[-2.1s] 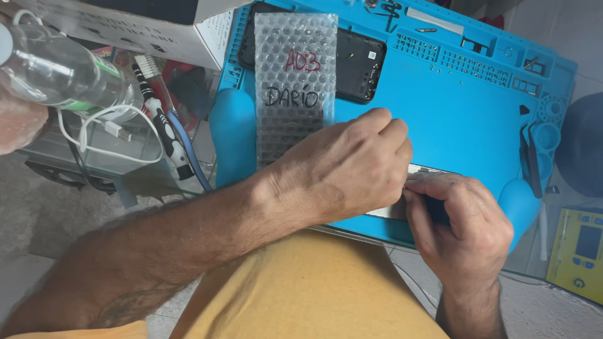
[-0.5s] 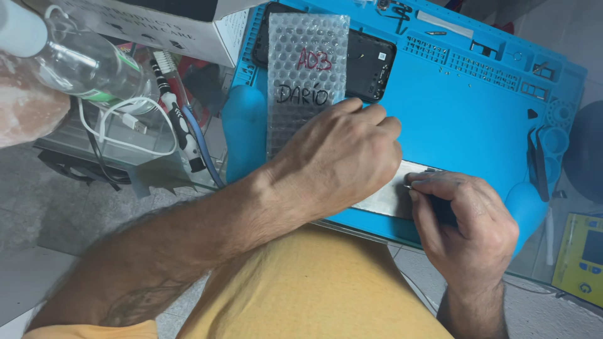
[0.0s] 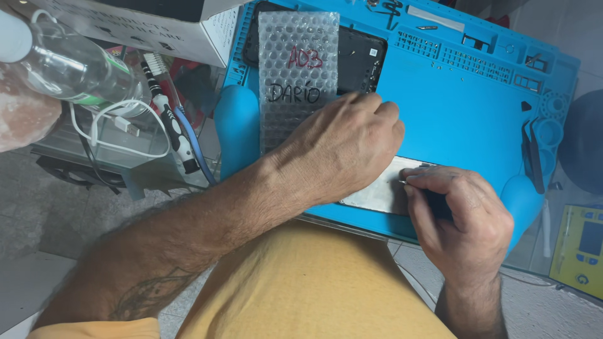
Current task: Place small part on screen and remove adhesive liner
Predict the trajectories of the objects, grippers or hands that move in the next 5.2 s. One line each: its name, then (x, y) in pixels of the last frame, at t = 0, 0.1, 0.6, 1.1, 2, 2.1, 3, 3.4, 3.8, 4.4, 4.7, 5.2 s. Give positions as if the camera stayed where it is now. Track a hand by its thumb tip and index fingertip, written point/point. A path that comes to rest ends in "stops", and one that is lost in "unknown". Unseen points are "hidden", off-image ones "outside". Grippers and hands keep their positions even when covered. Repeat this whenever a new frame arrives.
small thin metal pick: (403, 183) (404, 183) (406, 183) (402, 178) (385, 159) (385, 159) (382, 157) (385, 158) (382, 157) (387, 159) (383, 156) (382, 156)
left hand: (379, 133)/(377, 147) (368, 126)/(368, 140) (388, 141)/(378, 160) (361, 163)/(357, 180) (370, 195)/(366, 173) (371, 196)/(366, 172) (369, 191)/(363, 175) (371, 200)/(367, 176) (370, 196)/(363, 177) (375, 200)/(364, 176) stops
right hand: (413, 179)/(413, 184) (413, 180)/(415, 185) (413, 179)/(415, 184) (416, 175)/(412, 179) (398, 153)/(398, 165) (395, 154)/(399, 169) (390, 155)/(396, 170) (400, 157)/(400, 171) (395, 155)/(397, 168) (398, 153)/(398, 163) (395, 149)/(395, 159) (395, 148)/(394, 161)

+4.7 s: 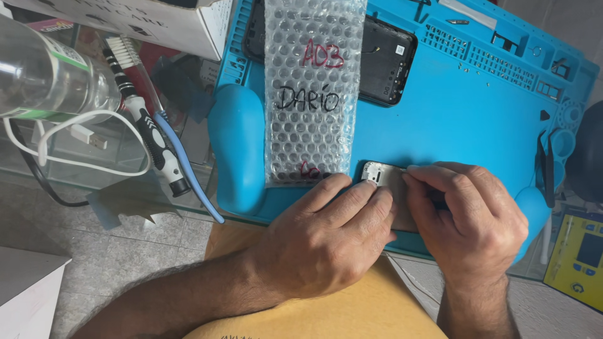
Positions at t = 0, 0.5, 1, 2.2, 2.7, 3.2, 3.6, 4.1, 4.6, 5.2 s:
small thin metal pick: (402, 169) (402, 170) (400, 169) (425, 182) (426, 183) (418, 177) (399, 171) (392, 168) stops
left hand: (401, 229)/(388, 199) (400, 230)/(388, 200) (400, 227)/(386, 202) (385, 172)/(382, 189) (390, 154)/(385, 173) (407, 298)/(375, 243) (389, 237)/(390, 198) (387, 230)/(383, 205) (381, 229)/(381, 213) (379, 227)/(379, 208)
right hand: (415, 162)/(416, 174) (416, 162)/(415, 176) (415, 164)/(412, 174) (437, 179)/(443, 190) (437, 180)/(445, 193) (435, 176)/(435, 185) (416, 165)/(411, 173) (406, 164)/(403, 173) (409, 165)/(402, 172) (402, 165)/(399, 170)

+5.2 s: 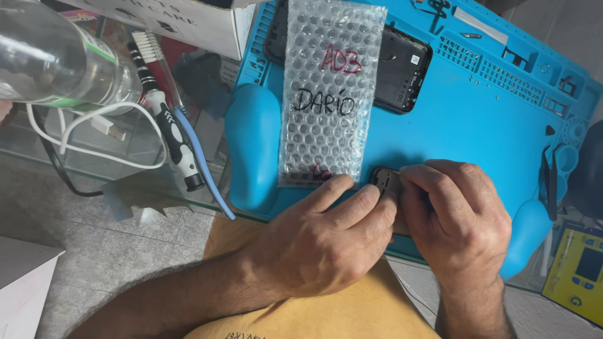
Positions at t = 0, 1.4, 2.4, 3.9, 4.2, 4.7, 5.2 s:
small thin metal pick: (398, 172) (400, 172) (400, 172) (401, 173) (399, 171) (426, 187) (428, 184)
left hand: (388, 230)/(387, 212) (390, 233)/(392, 209) (389, 234)/(391, 210) (395, 230)/(391, 203) (387, 232)/(390, 210) (376, 180)/(378, 193) (398, 170)/(391, 195)
right hand: (411, 170)/(408, 175) (408, 173)/(418, 184) (408, 172)/(418, 183) (409, 174)/(418, 183) (406, 173)/(418, 183) (436, 188)/(440, 191) (438, 188)/(440, 189)

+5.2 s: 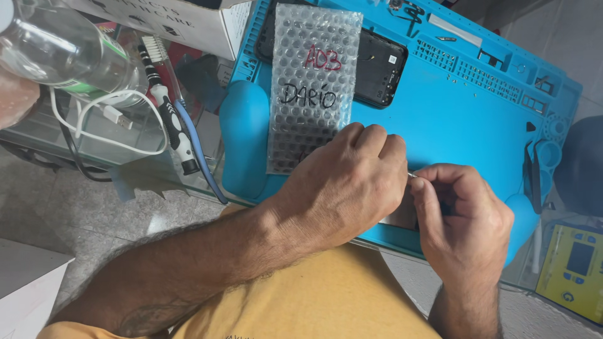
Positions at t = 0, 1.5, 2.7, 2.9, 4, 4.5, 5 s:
small thin metal pick: (412, 175) (395, 170) (376, 162) (375, 162) (373, 160) (378, 162) (372, 160)
left hand: (379, 158)/(374, 182) (368, 251)/(353, 222) (366, 213)/(357, 190) (362, 211)/(357, 190) (360, 210)/(357, 197) (363, 210)/(357, 195) (355, 210)/(354, 201)
right hand: (421, 179)/(423, 179) (407, 168)/(412, 174) (391, 159)/(385, 163) (389, 159)/(383, 162) (384, 158)/(381, 160) (391, 157)/(388, 163) (384, 156)/(380, 160)

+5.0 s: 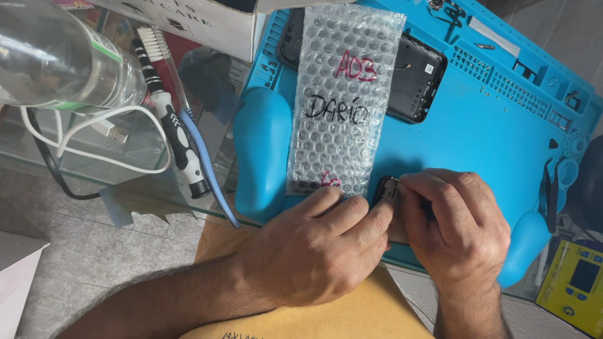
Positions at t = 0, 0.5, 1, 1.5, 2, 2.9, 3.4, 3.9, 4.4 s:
small thin metal pick: (397, 180) (395, 180) (392, 180) (397, 181) (390, 181) (390, 180) (426, 193) (437, 192) (430, 186)
left hand: (385, 243)/(379, 227) (387, 244)/(377, 228) (390, 243)/(380, 227) (386, 245)/(381, 225) (392, 241)/(383, 223) (390, 245)/(378, 229) (368, 182)/(369, 204) (400, 184)/(397, 196) (368, 178)/(380, 179)
right hand: (411, 178)/(406, 182) (407, 178)/(403, 180) (405, 176)/(402, 179) (413, 176)/(407, 185) (403, 177)/(401, 181) (406, 175)/(401, 180) (436, 193)/(441, 193) (446, 193)/(445, 190) (439, 191)/(444, 191)

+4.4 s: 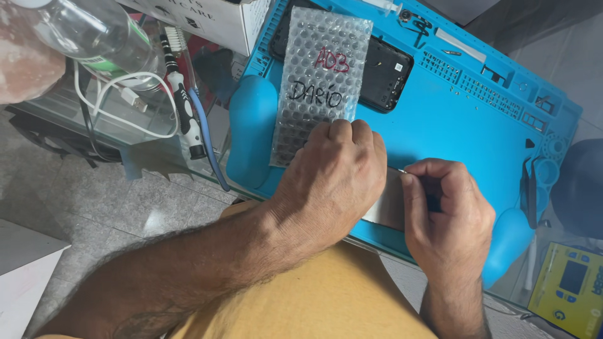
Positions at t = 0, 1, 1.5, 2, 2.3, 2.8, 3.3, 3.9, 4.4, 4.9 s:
small thin metal pick: (402, 170) (382, 176) (365, 166) stops
left hand: (347, 162)/(357, 161) (373, 227)/(342, 194) (356, 207)/(351, 189) (351, 189)/(344, 192) (350, 189)/(340, 196) (352, 188)/(344, 193) (344, 190)/(336, 197) (351, 193)/(343, 192) (352, 191)/(343, 192) (350, 190)/(346, 185)
right hand: (411, 175)/(415, 174) (392, 174)/(393, 177) (374, 166)/(378, 169) (373, 168)/(373, 176) (373, 167)/(374, 178) (371, 167)/(372, 175) (370, 162)/(368, 174) (368, 162)/(367, 177) (372, 161)/(371, 178) (373, 162)/(373, 166)

